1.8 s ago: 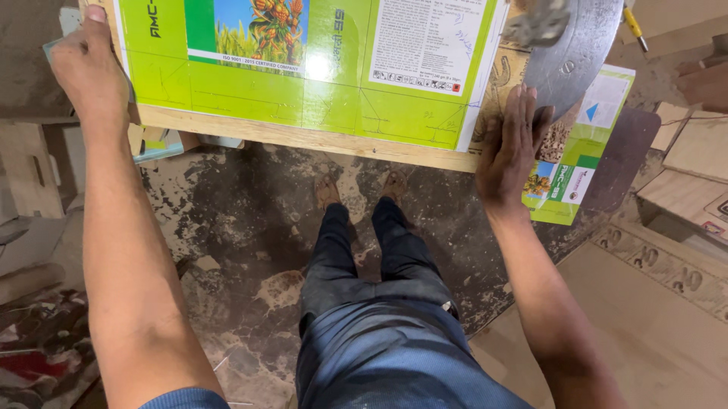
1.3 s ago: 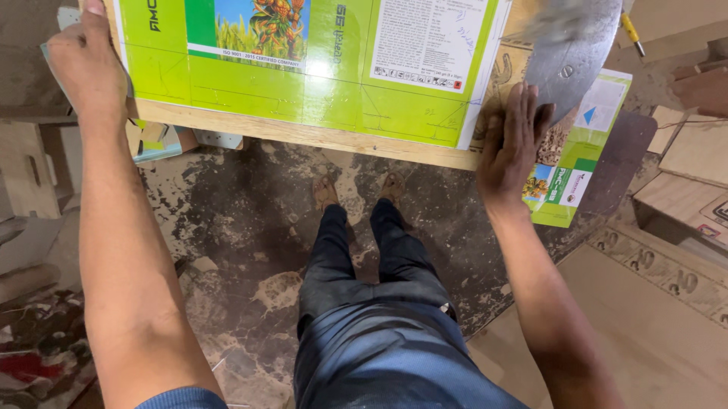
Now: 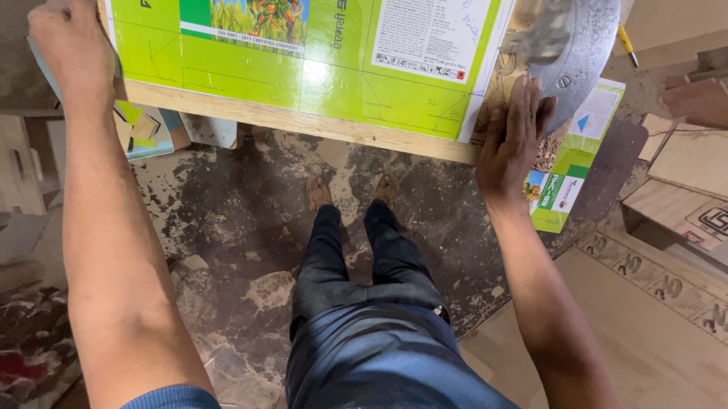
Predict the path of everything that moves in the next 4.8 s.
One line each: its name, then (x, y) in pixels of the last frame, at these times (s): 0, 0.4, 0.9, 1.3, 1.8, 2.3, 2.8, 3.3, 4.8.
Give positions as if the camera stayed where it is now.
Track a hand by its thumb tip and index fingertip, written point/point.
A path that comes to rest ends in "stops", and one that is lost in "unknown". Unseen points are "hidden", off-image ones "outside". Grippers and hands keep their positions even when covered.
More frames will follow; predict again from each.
plywood board with green printed carton template: (311, 52) (313, 51) (313, 50) (315, 46) (316, 42) (317, 38) (317, 34) (316, 31) (315, 104)
left hand: outside/(86, 25) outside/(81, 9) outside outside outside outside outside outside/(92, 13) (43, 169)/(69, 162)
right hand: (503, 110)/(520, 79) (503, 108)/(525, 76) (504, 104)/(523, 73) (509, 99)/(526, 68) (510, 97)/(525, 64) (511, 95)/(529, 66) (512, 87)/(526, 60) (511, 85)/(511, 77) (535, 34)/(540, 40)

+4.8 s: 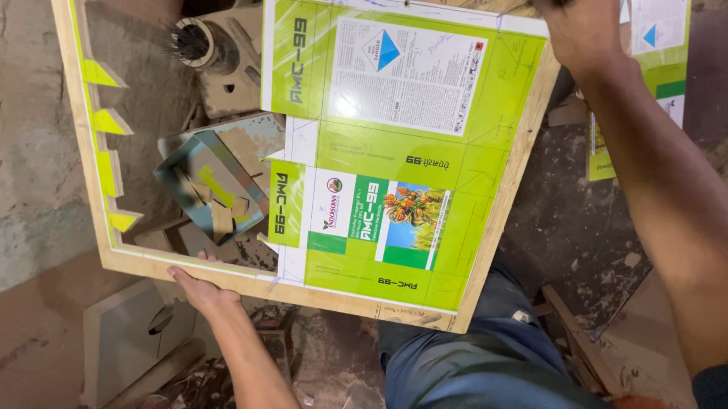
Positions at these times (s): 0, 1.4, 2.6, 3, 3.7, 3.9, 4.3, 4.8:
plywood board with green printed carton template: (339, 153) (315, 146) (351, 168) (355, 165) (350, 159) stops
left hand: (168, 273)/(182, 258) (162, 264)/(183, 249) (257, 325)/(272, 309) (258, 320)/(275, 300) (252, 316)/(272, 297) stops
right hand: outside (528, 17)/(524, 2) (521, 20)/outside (515, 56)/(519, 18) (514, 51)/(521, 14) (514, 50)/(518, 12) (513, 45)/(516, 16) (512, 42)/(517, 7)

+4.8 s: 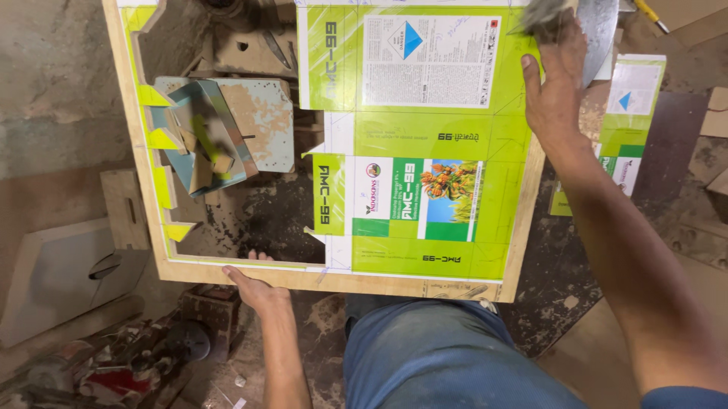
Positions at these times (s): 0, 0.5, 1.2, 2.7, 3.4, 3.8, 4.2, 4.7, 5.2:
plywood board with green printed carton template: (354, 133) (354, 125) (353, 123) (353, 117) (357, 111) (355, 108) (354, 107) (354, 104) (354, 100)
left hand: (224, 271)/(241, 259) (219, 265)/(237, 254) (220, 264)/(236, 255) (219, 260)/(239, 245) (217, 256)/(236, 242) (217, 256)/(236, 241) (217, 256)/(232, 245) (214, 252)/(237, 233) (212, 250)/(229, 234)
right hand: (527, 60)/(538, 28) (532, 55)/(543, 24) (532, 49)/(545, 20) (537, 37)/(545, 22) (544, 36)/(548, 29) (544, 33)/(543, 27) (569, 11)/(555, 9) (588, 14)/(571, 18) (607, 6)/(588, 2)

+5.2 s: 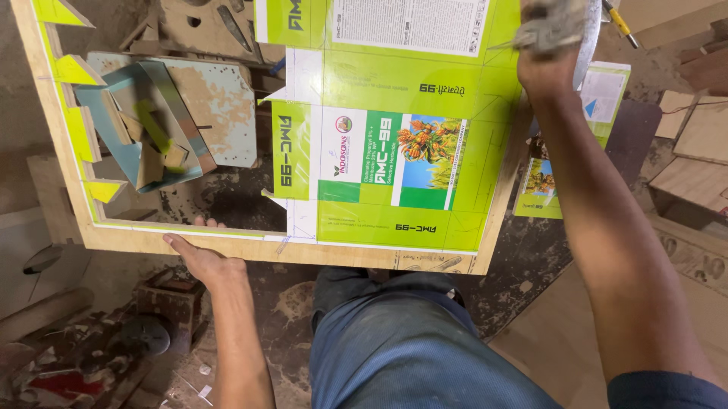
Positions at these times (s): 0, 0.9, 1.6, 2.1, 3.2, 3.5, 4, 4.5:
plywood board with green printed carton template: (323, 85) (322, 83) (321, 80) (316, 77) (296, 91) stops
left hand: (166, 243)/(185, 226) (160, 237)/(191, 216) (158, 233)/(183, 215) (152, 230)/(176, 211) (145, 223)/(162, 205) (142, 214)/(162, 194) (143, 211)/(160, 194) (137, 208)/(159, 187)
right hand: (574, 3)/outside (569, 4)/(554, 8) outside outside (461, 221)/(475, 196) (459, 219)/(474, 194) stops

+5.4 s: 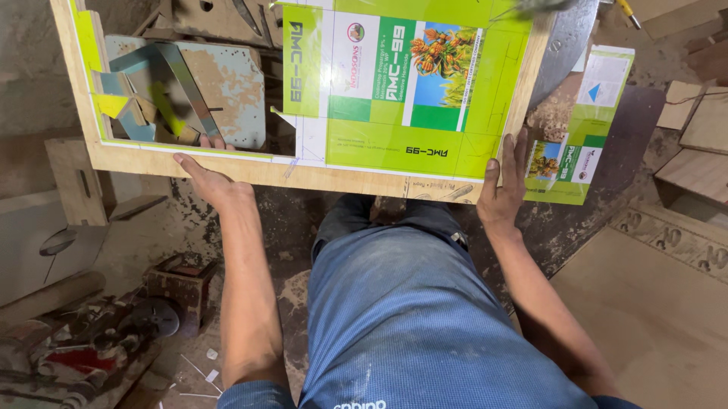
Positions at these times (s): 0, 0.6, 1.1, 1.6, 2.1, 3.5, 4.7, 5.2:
left hand: (175, 160)/(191, 150) (175, 158)/(186, 150) (173, 157)/(189, 146) (173, 154)/(187, 145) (171, 153)/(188, 143) (169, 141)/(187, 130) (165, 134)/(180, 125) (162, 129)/(175, 120)
right hand: (493, 162)/(507, 137) (494, 159)/(509, 133) (495, 157)/(510, 130) (495, 154)/(511, 126) (495, 149)/(511, 122) (497, 143)/(514, 115) (499, 134)/(515, 104) (501, 132)/(516, 105)

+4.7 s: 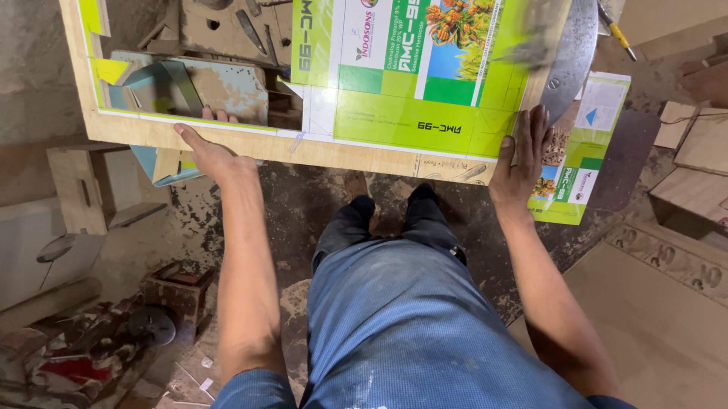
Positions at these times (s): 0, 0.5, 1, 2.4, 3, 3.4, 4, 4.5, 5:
plywood board with green printed carton template: (342, 41) (342, 43) (342, 46) (336, 43) (340, 40) (336, 41) (340, 35) (337, 35) outside
left hand: (177, 131)/(191, 123) (173, 126)/(186, 118) (173, 122)/(186, 114) (168, 112)/(182, 103) (166, 105)/(182, 96) (165, 106)/(181, 96) (163, 97)/(181, 87) (162, 95)/(180, 83) (164, 106)/(189, 87)
right hand: (508, 139)/(525, 111) (510, 137)/(525, 111) (512, 134)/(528, 107) (514, 122)/(531, 94) (518, 121)/(534, 93) (518, 117)/(535, 88) (524, 115)/(539, 86) (525, 109)/(537, 86) (515, 116)/(551, 86)

